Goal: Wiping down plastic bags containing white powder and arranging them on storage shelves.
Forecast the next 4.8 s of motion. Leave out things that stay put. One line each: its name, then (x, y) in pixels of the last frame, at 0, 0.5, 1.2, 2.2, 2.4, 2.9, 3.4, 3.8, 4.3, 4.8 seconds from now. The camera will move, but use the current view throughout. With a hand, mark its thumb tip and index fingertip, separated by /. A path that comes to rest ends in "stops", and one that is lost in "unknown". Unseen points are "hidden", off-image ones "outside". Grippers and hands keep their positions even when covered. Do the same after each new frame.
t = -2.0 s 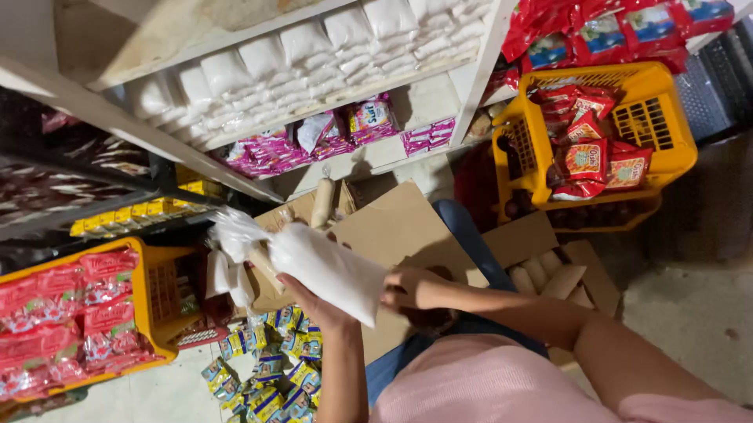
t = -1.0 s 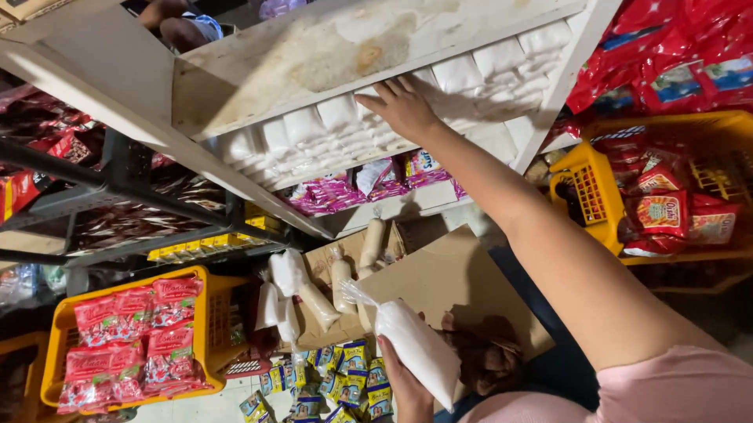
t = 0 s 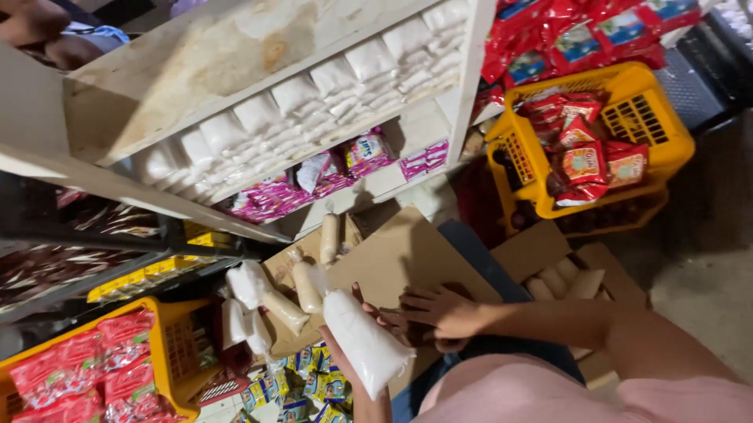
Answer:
knotted plastic bag of white powder: (364, 342) (348, 333) (346, 294) (404, 278) (407, 282) (401, 290) (378, 323) (369, 310) (378, 319) (380, 318)
brown cloth: (426, 325) (420, 267) (367, 309) (419, 295) (426, 302) (416, 313) (395, 318) (401, 317) (405, 330) (416, 309)
left hand: (317, 326)/(354, 289) (300, 324)/(340, 285) (366, 298)/(343, 279) (418, 299)/(404, 269) (427, 304)/(412, 275) (425, 306)/(406, 278) (390, 320)/(375, 301) (382, 310)/(372, 296) (382, 318)/(381, 308) (374, 314)/(385, 307)
right hand: (435, 342)/(402, 317) (416, 250)/(405, 250) (374, 307)/(369, 266) (445, 277)/(393, 254) (455, 269)/(397, 245) (445, 280)/(384, 252) (391, 317)/(384, 298) (385, 305)/(380, 296) (385, 334)/(377, 311) (395, 282)/(385, 280)

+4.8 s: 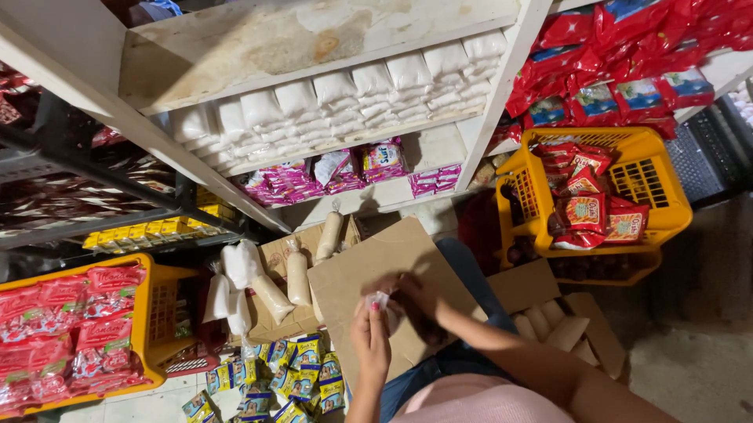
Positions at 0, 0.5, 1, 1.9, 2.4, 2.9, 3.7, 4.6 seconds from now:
knotted plastic bag of white powder: (381, 311) (390, 314) (395, 316) (403, 321) (408, 326) (407, 329) (398, 332) (382, 322)
brown cloth: (416, 310) (419, 300) (427, 312) (429, 314) (440, 319) (436, 324) (411, 315) (400, 323)
left hand: (376, 306)/(388, 302) (387, 296)/(390, 321) (380, 293)/(385, 319) (381, 312)/(400, 325) (385, 320)/(403, 328) (381, 321)/(389, 326) (387, 302)/(392, 322) (381, 313)/(384, 306)
right hand: (399, 282)/(389, 279) (388, 266)/(388, 276) (383, 287)/(387, 292) (390, 287)/(388, 288) (394, 301)/(391, 303) (390, 308)/(387, 311) (387, 285)/(384, 287) (402, 294)/(388, 294)

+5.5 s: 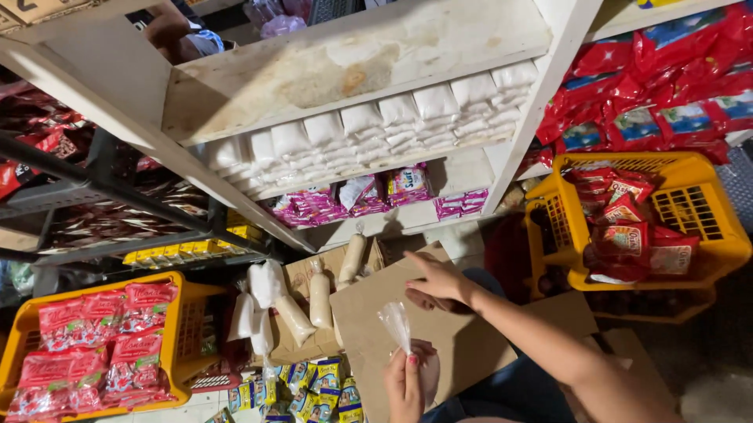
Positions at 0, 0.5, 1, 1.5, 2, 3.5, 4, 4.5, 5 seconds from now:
knotted plastic bag of white powder: (424, 370) (395, 380) (401, 371) (397, 364) (391, 358) (404, 371) (405, 368) (361, 349) (396, 366)
brown cloth: (438, 300) (416, 285) (421, 299) (412, 352) (420, 360) (460, 389) (464, 384) (458, 350) (427, 358)
left hand: (415, 353)/(426, 359) (392, 369)/(404, 374) (386, 345)/(402, 343) (392, 340)/(397, 337) (399, 344)/(394, 327) (372, 317)/(387, 336) (367, 338)/(414, 329) (313, 347)/(351, 315) (365, 339)/(387, 313)
right hand: (408, 284)/(408, 250) (392, 278)/(396, 274) (396, 288)/(410, 278) (399, 315)/(387, 321) (413, 328)/(400, 324) (431, 391)/(409, 385) (433, 387)/(416, 365) (426, 336)/(416, 331) (381, 348)/(371, 322)

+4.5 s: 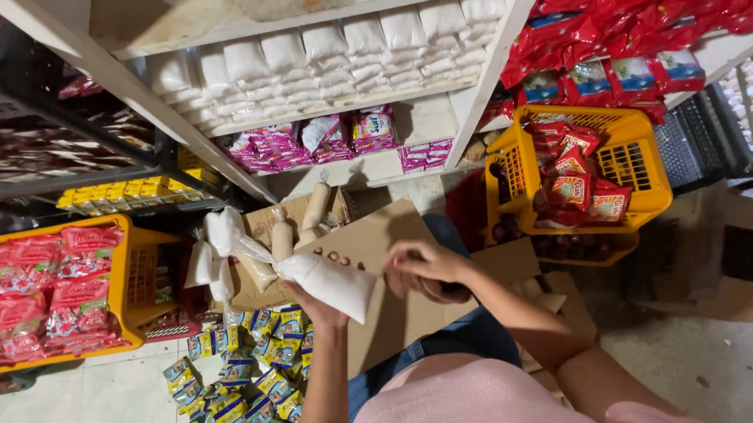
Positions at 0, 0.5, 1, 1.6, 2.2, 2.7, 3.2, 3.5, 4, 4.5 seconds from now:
knotted plastic bag of white powder: (331, 284) (366, 299) (332, 276) (351, 288) (365, 287) (377, 263) (335, 285) (390, 287) (339, 267) (372, 289)
brown cloth: (426, 282) (397, 287) (377, 288) (385, 302) (415, 321) (414, 305) (386, 288) (404, 304) (403, 307) (410, 281)
left hand: (281, 283)/(320, 252) (335, 275)/(356, 251) (308, 280)/(335, 253) (356, 305)/(338, 265) (342, 293)/(352, 256) (356, 295)/(327, 249) (367, 289)/(353, 277) (412, 300)/(375, 265) (340, 275)/(345, 240) (362, 308)/(397, 278)
right hand: (396, 269)/(386, 266) (352, 280)/(342, 255) (358, 305)/(347, 273) (374, 268)/(356, 252) (403, 253)/(369, 271) (420, 246)/(390, 242) (408, 275)/(383, 279) (410, 247)/(388, 254) (389, 262)/(383, 258) (366, 260)/(338, 236)

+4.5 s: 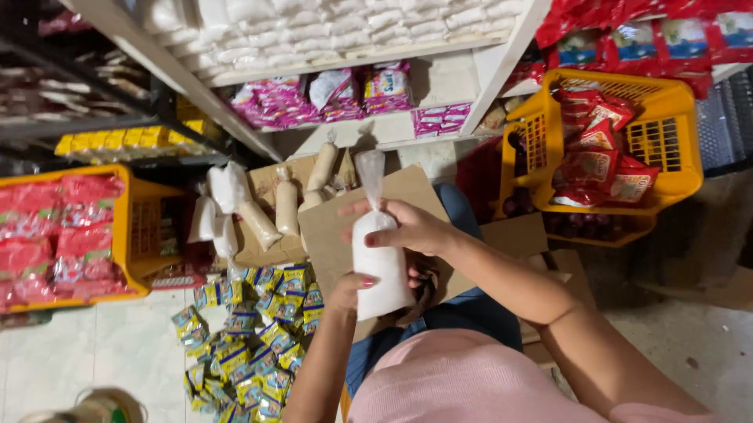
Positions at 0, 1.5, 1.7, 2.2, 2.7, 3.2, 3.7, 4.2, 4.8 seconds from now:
knotted plastic bag of white powder: (379, 264) (378, 265) (359, 230) (262, 101) (228, 5) outside (241, 7) (235, 5) outside
left hand: (367, 282)/(405, 254) (418, 301)/(407, 247) (384, 263)/(386, 232) (274, 121)/(278, 113) (228, 10)/(247, 10) outside (256, 46)/(231, 33) (249, 74)/(232, 22) (339, 206)/(316, 173)
right hand: (376, 235)/(347, 206) (444, 189)/(446, 202) (448, 149)/(442, 151) (291, 154)/(290, 102) (257, 66)/(262, 1) (252, 38)/outside (252, 26)/outside (244, 22)/outside (404, 227)/(386, 211)

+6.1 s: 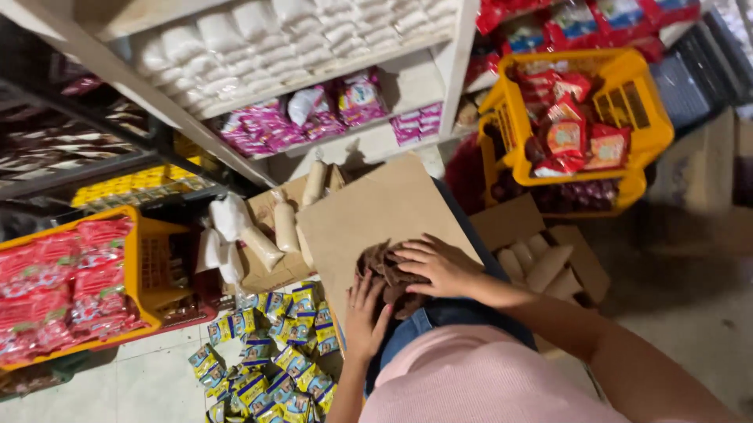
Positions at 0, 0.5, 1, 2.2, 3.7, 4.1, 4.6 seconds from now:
brown cloth: (389, 277) (390, 274) (389, 277) (391, 279) (300, 248) (296, 264) (292, 261)
left hand: (391, 305)/(381, 280) (384, 302)/(378, 283) (384, 302)/(374, 283) (383, 304)/(375, 285) (257, 247)/(256, 244) (257, 280)/(234, 302) (270, 291)/(272, 297)
right hand: (410, 290)/(401, 265) (406, 288)/(400, 264) (404, 286)/(399, 263) (404, 284)/(403, 267) (272, 234)/(268, 234) (266, 251)/(257, 239) (270, 252)/(258, 244)

